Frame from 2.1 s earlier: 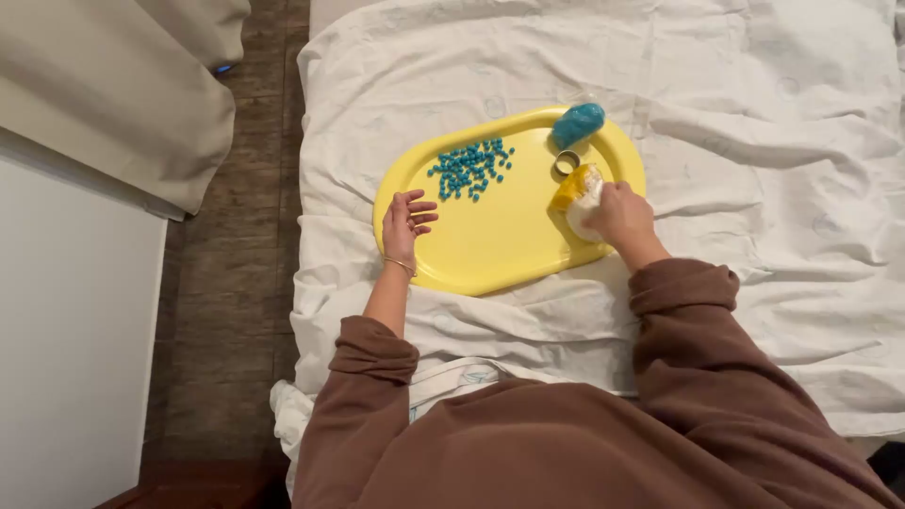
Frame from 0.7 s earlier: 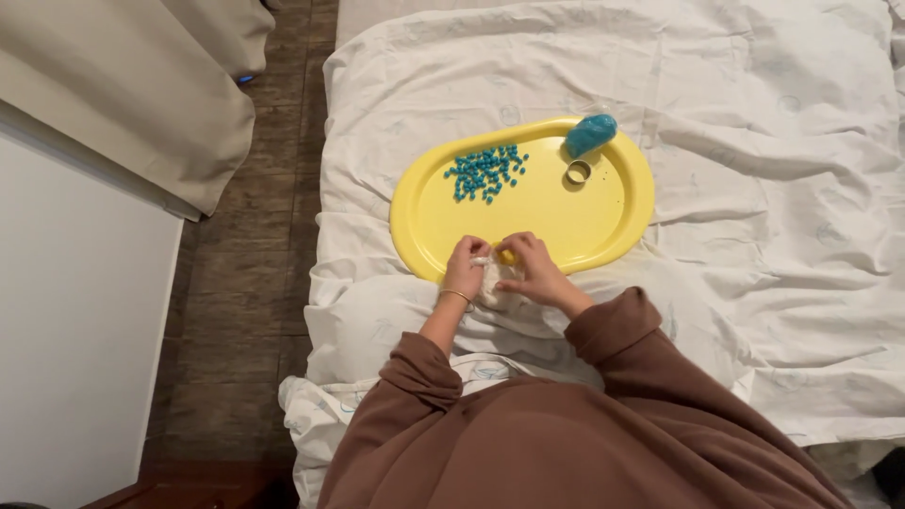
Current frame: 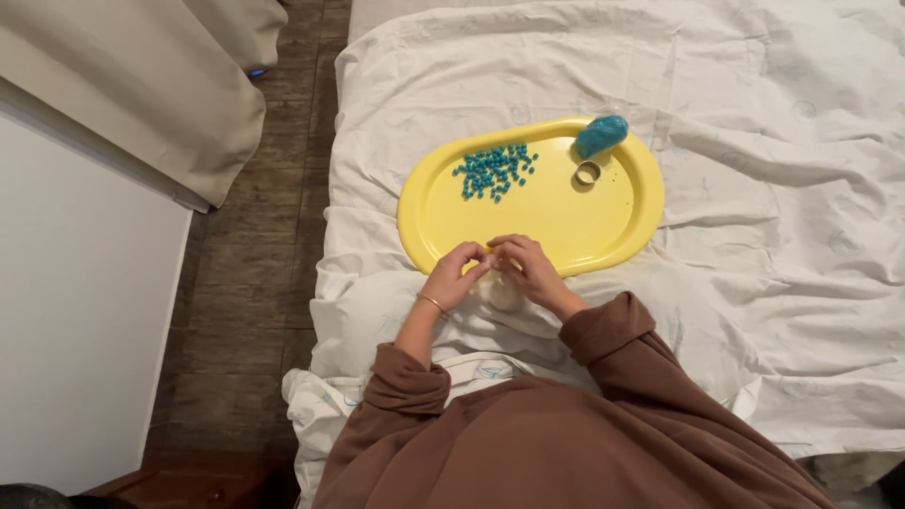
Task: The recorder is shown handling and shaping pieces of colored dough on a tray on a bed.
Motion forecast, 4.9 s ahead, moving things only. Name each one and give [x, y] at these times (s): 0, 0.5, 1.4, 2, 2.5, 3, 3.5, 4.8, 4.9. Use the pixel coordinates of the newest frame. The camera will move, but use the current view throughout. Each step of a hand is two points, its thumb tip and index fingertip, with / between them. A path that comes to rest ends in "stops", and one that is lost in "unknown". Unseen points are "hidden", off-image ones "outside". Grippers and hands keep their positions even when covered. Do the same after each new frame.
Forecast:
yellow dough lump: [503, 261] [494, 266] [492, 254] [476, 261] [478, 260] [482, 261] [486, 233] stops
white dough in clear plastic wrap: [501, 290] [500, 297] [498, 294] [488, 288] [481, 292] [488, 289] [489, 264] stops
left hand: [486, 265]/[482, 261] [491, 274]/[485, 260] [464, 250]/[456, 253] [451, 254]/[444, 253] [445, 266]/[457, 239] [446, 257]/[448, 258] [416, 250]/[415, 242] [440, 258]/[443, 254] [443, 260]/[442, 255]
right hand: [496, 266]/[496, 258] [499, 265]/[487, 259] [503, 278]/[504, 272] [500, 269]/[490, 250] [500, 271]/[488, 265] [532, 263]/[517, 265] [549, 244]/[539, 247] [521, 261]/[533, 261] [525, 257]/[534, 255]

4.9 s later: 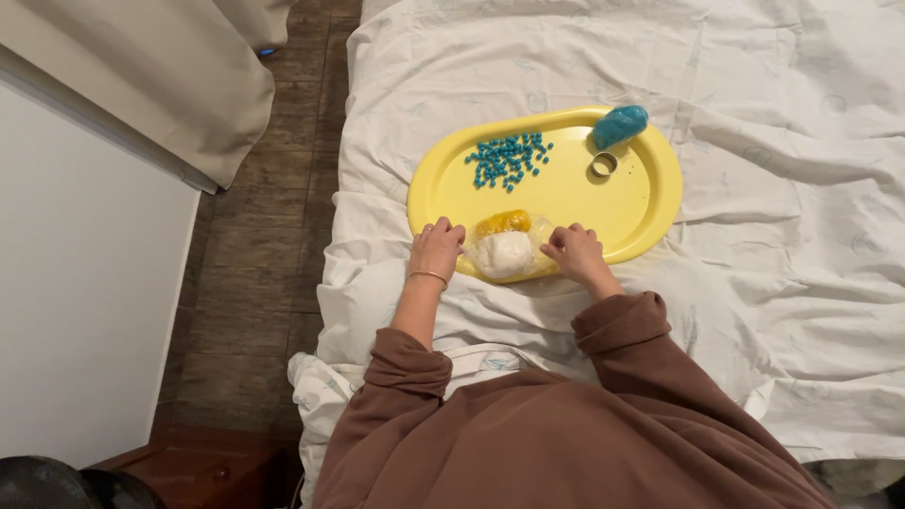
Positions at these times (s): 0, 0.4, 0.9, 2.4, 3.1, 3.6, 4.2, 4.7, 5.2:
yellow dough lump: [503, 222] [505, 222] [504, 222] [515, 238] hidden hidden [511, 276] [494, 266] [484, 256]
white dough in clear plastic wrap: [503, 253] [505, 253] [505, 253] [549, 254] [509, 266] [517, 258] [538, 270] [526, 265] [517, 248]
left hand: [459, 248]/[459, 243] [454, 251]/[450, 246] [478, 252]/[463, 225] [498, 270]/[492, 264] [503, 261]/[491, 235] [459, 235]/[462, 235] [482, 236]/[481, 242] [479, 221]/[462, 223] [476, 248]/[442, 228]
right hand: [542, 248]/[552, 247] [561, 235]/[577, 235] [547, 248]/[564, 222] [499, 284]/[501, 264] [523, 249]/[518, 241] [529, 239]/[527, 236] [539, 209]/[535, 219] [532, 208]/[527, 215] [518, 269]/[526, 225]

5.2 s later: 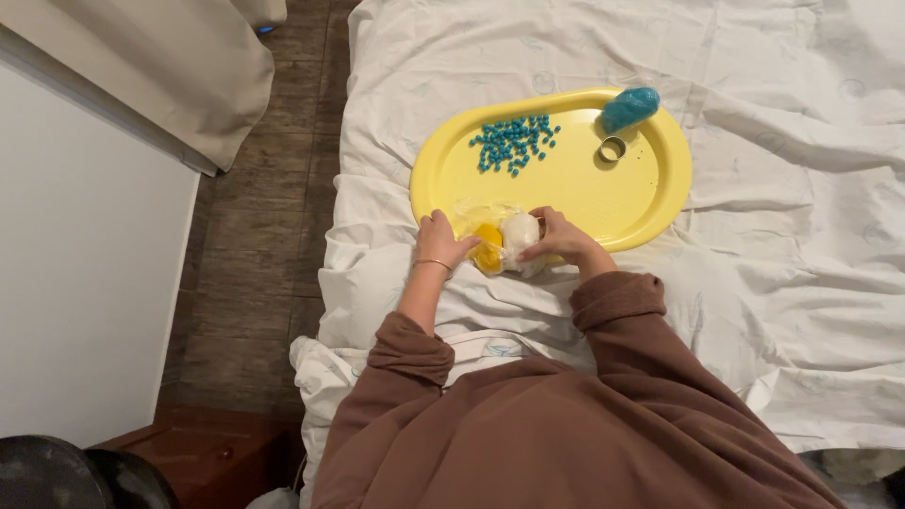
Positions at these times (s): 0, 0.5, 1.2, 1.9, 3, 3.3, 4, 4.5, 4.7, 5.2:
yellow dough lump: [486, 247] [489, 249] [524, 227] [604, 206] [741, 171] [750, 177] [787, 179] [724, 178] [687, 183] [665, 184]
white dough in clear plastic wrap: [520, 239] [520, 237] [531, 235] [567, 189] [702, 165] [716, 163] [849, 162] [773, 184] [751, 190] [689, 186]
left hand: [478, 239]/[444, 218] [472, 226]/[467, 227] [474, 209]/[479, 213] [410, 199]/[420, 203] outside outside outside [665, 178]/[674, 171] [684, 164]/[687, 172] [671, 179]/[670, 181]
right hand: [521, 261]/[530, 215] [518, 248]/[525, 210] [523, 215]/[530, 196] [636, 189]/[580, 156] [772, 150]/[757, 134] [782, 157]/[762, 137] [778, 164]/[882, 166] [725, 159]/[761, 142] [697, 157]/[719, 147] [683, 158]/[687, 162]

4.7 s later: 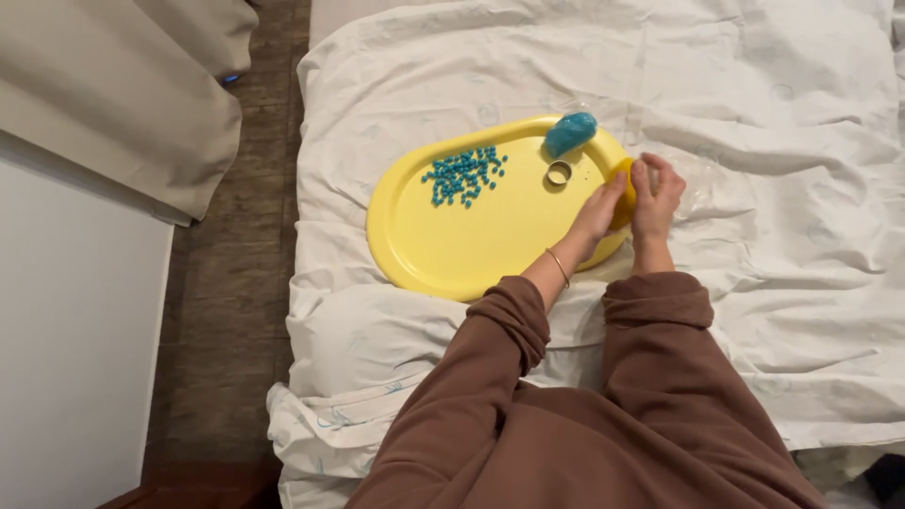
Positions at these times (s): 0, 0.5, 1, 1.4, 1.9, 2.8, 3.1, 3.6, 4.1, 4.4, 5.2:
yellow dough lump: [622, 194] [600, 197] [511, 201] [499, 214] [496, 231] [525, 250] [539, 244] [516, 251] stops
white dough in clear plastic wrap: [684, 195] [631, 194] [600, 213] [604, 213] [598, 227] stops
left hand: [618, 175]/[625, 181] [606, 192]/[609, 192] [512, 195]/[516, 189] [503, 209]/[508, 204] [508, 246]/[494, 214] [530, 266]/[519, 239] [540, 243]/[519, 209] [416, 206]/[421, 167] [360, 231]/[376, 214] [353, 232]/[377, 219] [356, 222]/[384, 199]
right hand: [631, 167]/[651, 155] [621, 168]/[628, 169] [607, 180]/[596, 193] [590, 208]/[627, 205] [516, 228]/[510, 204] [558, 202]/[556, 185] [571, 191]/[554, 193] [455, 286]/[446, 236] [385, 301]/[374, 259] [395, 340]/[386, 281] [424, 317]/[400, 268]

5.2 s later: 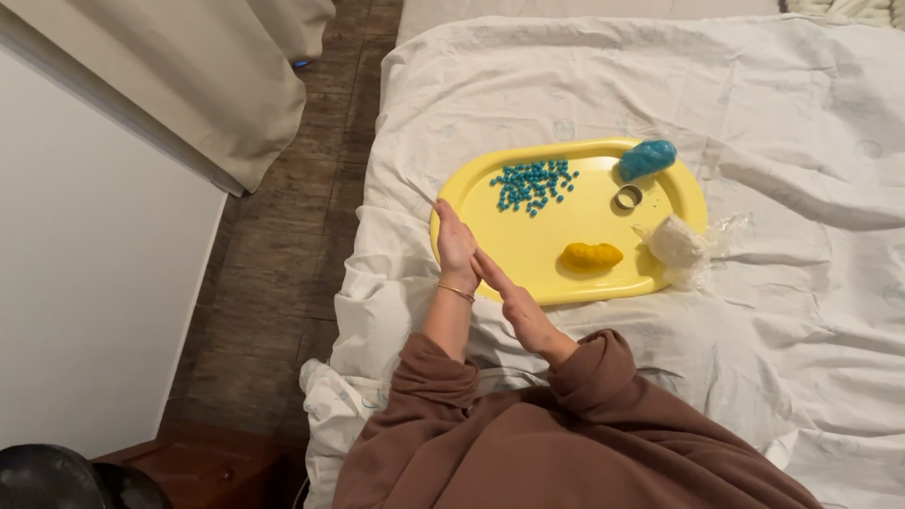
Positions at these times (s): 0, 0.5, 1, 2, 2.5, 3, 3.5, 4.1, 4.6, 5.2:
left hand: [437, 204]/[460, 187] [421, 220]/[440, 201] [429, 225]/[434, 217] [443, 222]/[451, 203] [432, 222]/[444, 195] [408, 226]/[435, 186] [418, 219]/[411, 187] [419, 208]/[417, 187] [424, 216]/[428, 193] [411, 206]/[468, 162]
right hand: [508, 300]/[480, 253] [491, 292]/[465, 247] [491, 288]/[471, 252] [515, 265]/[489, 237] [534, 259]/[477, 255] [526, 272]/[509, 239] [489, 301]/[473, 267] [493, 297]/[467, 264] [488, 316]/[493, 243] [519, 231]/[518, 241]

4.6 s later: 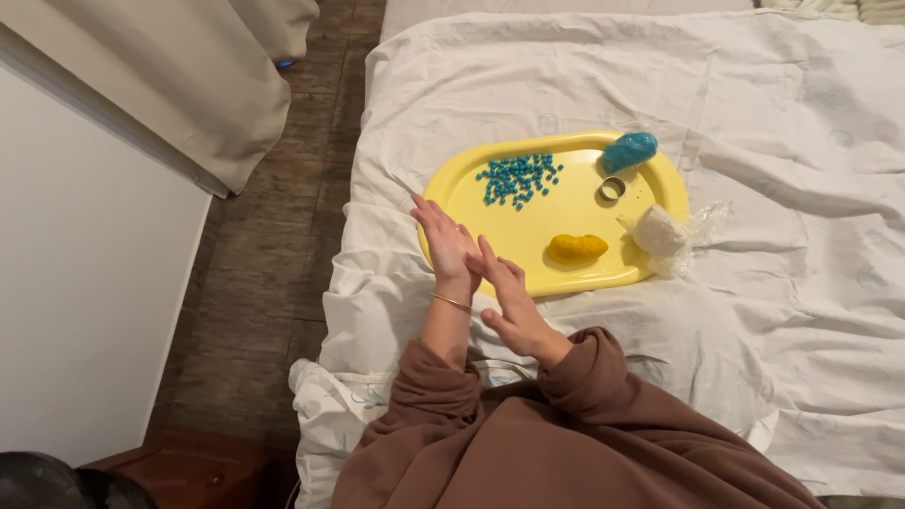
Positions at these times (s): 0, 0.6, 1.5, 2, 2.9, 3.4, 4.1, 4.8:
left hand: [417, 213]/[421, 191] [404, 203]/[460, 159] [429, 210]/[458, 182] [429, 212]/[440, 186] [421, 222]/[452, 204] stops
right hand: [480, 311]/[485, 239] [511, 228]/[510, 238] [500, 232]/[492, 231] [486, 240]/[493, 241] [485, 237]/[501, 258] [481, 250]/[497, 257] [488, 248]/[486, 243] [485, 251]/[488, 247]

